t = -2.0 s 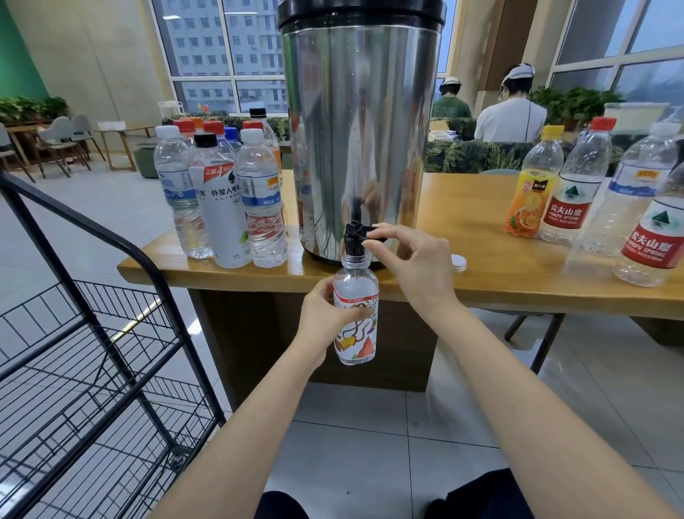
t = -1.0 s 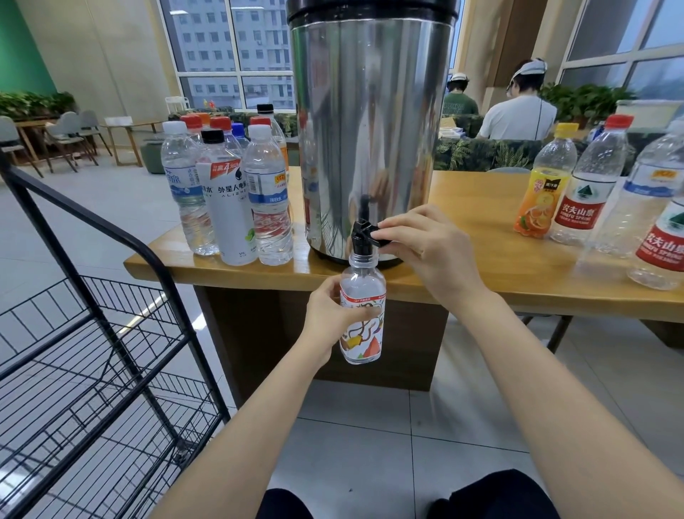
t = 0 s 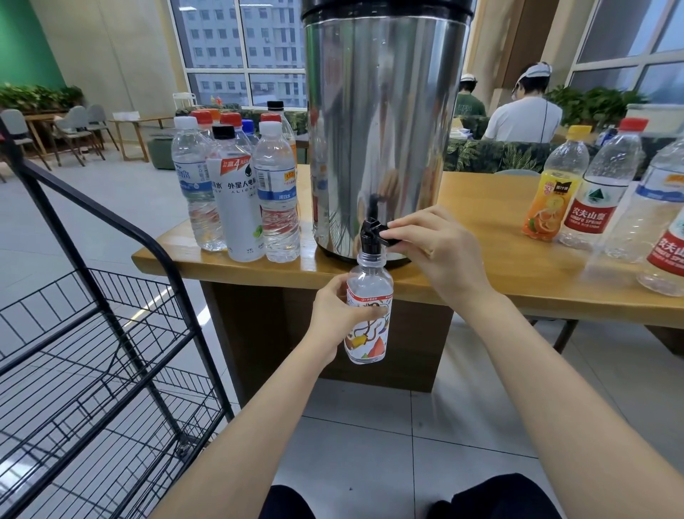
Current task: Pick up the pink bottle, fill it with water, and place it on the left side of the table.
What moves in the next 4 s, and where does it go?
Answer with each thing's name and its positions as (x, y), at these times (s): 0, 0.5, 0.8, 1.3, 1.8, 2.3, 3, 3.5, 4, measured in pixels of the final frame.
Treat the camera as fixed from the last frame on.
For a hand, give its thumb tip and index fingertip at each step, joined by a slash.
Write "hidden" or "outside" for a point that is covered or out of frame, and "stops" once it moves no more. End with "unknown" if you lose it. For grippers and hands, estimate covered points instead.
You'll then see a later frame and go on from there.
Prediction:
clear bottle with white and red fruit label: (368, 312) (369, 312) (369, 312) (369, 312) (369, 321) (387, 343) (400, 347) (408, 354) (426, 374)
white bottle cap: (478, 262) (478, 262) (478, 262) (478, 262) (478, 262) (478, 264) (436, 293) (457, 302) (493, 312)
black dispenser tap lever: (375, 230) (375, 230) (375, 231) (370, 211) stops
left hand: (384, 309)/(359, 279) (386, 309)/(360, 280) (386, 308)/(362, 281) (385, 309)/(362, 282) (387, 321)/(363, 293) (404, 348)/(382, 314) (417, 351)/(395, 311) (428, 354)/(408, 312) (443, 364)/(443, 331)
right hand: (397, 242)/(386, 231) (395, 242)/(387, 230) (394, 240)/(387, 230) (373, 207)/(366, 200) (454, 249)/(462, 238) (462, 265)/(460, 259) (418, 294)/(393, 274) (411, 279)/(428, 279) (431, 269)/(464, 295)

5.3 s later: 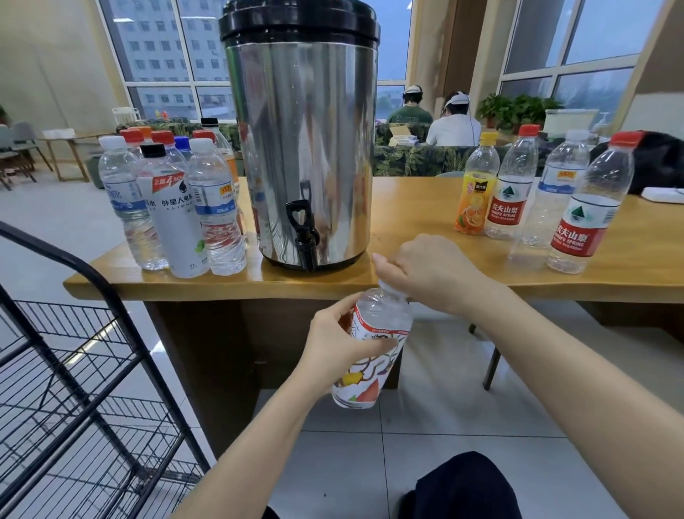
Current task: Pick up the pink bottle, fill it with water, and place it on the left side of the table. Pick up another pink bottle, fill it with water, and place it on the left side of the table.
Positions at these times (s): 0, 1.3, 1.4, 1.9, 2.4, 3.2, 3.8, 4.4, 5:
clear bottle with white and red fruit label: (372, 348) (362, 322) (373, 314) (415, 222) (411, 197) stops
white bottle cap: (392, 288) (385, 270) (393, 255) (422, 170) (416, 154) stops
orange juice bottle with yellow label: (477, 185) (477, 185) (477, 185) (477, 185) (477, 185) (477, 185) (458, 209) (352, 288) (328, 330)
yellow bottle cap: (488, 138) (488, 138) (488, 138) (488, 138) (488, 138) (485, 140) (468, 152) (416, 199) (346, 263)
left hand: (396, 338)/(378, 297) (389, 320)/(368, 275) (398, 308)/(374, 263) (428, 217)/(398, 198) (406, 215)/(391, 185) (487, 205)/(463, 195) (474, 227)/(452, 201) (367, 309)/(349, 259) (355, 340)/(338, 305)
right hand: (371, 251)/(415, 276) (379, 239)/(415, 269) (382, 226)/(416, 260) (405, 256)/(412, 224) (417, 227)/(423, 200) (485, 233)/(480, 215) (504, 214)/(498, 210) (376, 207)/(421, 244) (334, 266)/(342, 268)

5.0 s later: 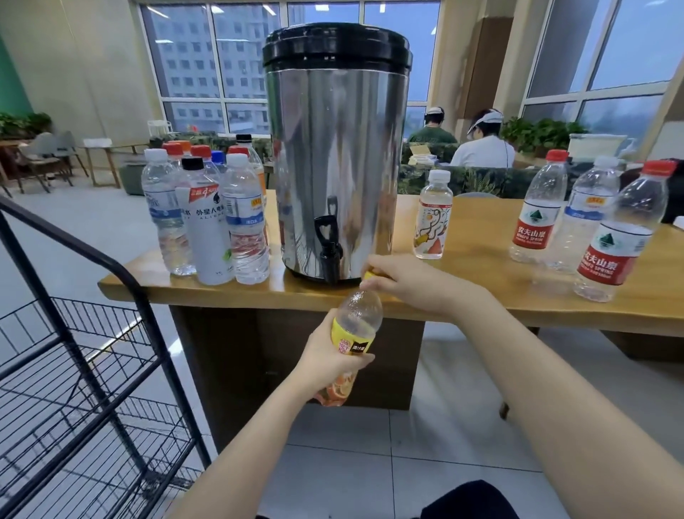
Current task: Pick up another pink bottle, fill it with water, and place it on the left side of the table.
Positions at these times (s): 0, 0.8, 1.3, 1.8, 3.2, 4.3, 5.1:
orange juice bottle with yellow label: (348, 345) (331, 354) (331, 344) (334, 345) (331, 340) stops
black dispenser tap lever: (326, 230) (326, 230) (327, 231) (330, 251) stops
left hand: (375, 356)/(359, 320) (349, 352)/(334, 331) (349, 340)/(332, 319) (352, 340)/(335, 320) (350, 337)/(329, 316) stops
right hand: (359, 282)/(366, 284) (411, 270)/(405, 253) (323, 217)/(317, 214) (340, 274)/(328, 256) (344, 264)/(340, 251) stops

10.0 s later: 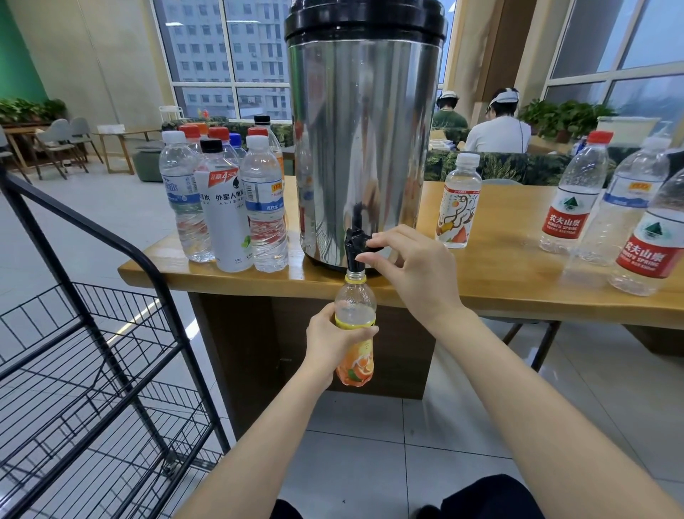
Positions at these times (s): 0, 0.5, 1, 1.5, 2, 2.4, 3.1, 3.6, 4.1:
orange juice bottle with yellow label: (355, 330) (355, 329) (355, 330) (354, 330) (354, 329) (354, 328) (346, 327) (366, 339) (405, 347)
yellow bottle cap: hidden hidden hidden hidden hidden hidden (435, 265) (427, 274) (419, 282)
black dispenser tap lever: (359, 240) (359, 239) (359, 240) (359, 241) (358, 240) (357, 239) (344, 216) stops
left hand: (375, 328)/(352, 305) (375, 327)/(352, 306) (375, 328)/(352, 305) (375, 329)/(351, 306) (373, 328)/(350, 305) (374, 327)/(350, 303) (365, 326)/(344, 301) (386, 342)/(364, 314) (430, 350)/(408, 316)
right hand: (361, 251)/(369, 240) (362, 252)/(369, 241) (362, 252)/(369, 241) (372, 252)/(371, 239) (374, 245)/(370, 238) (373, 244)/(370, 237) (357, 215)/(357, 200) (432, 272)/(428, 264) (428, 287)/(406, 271)

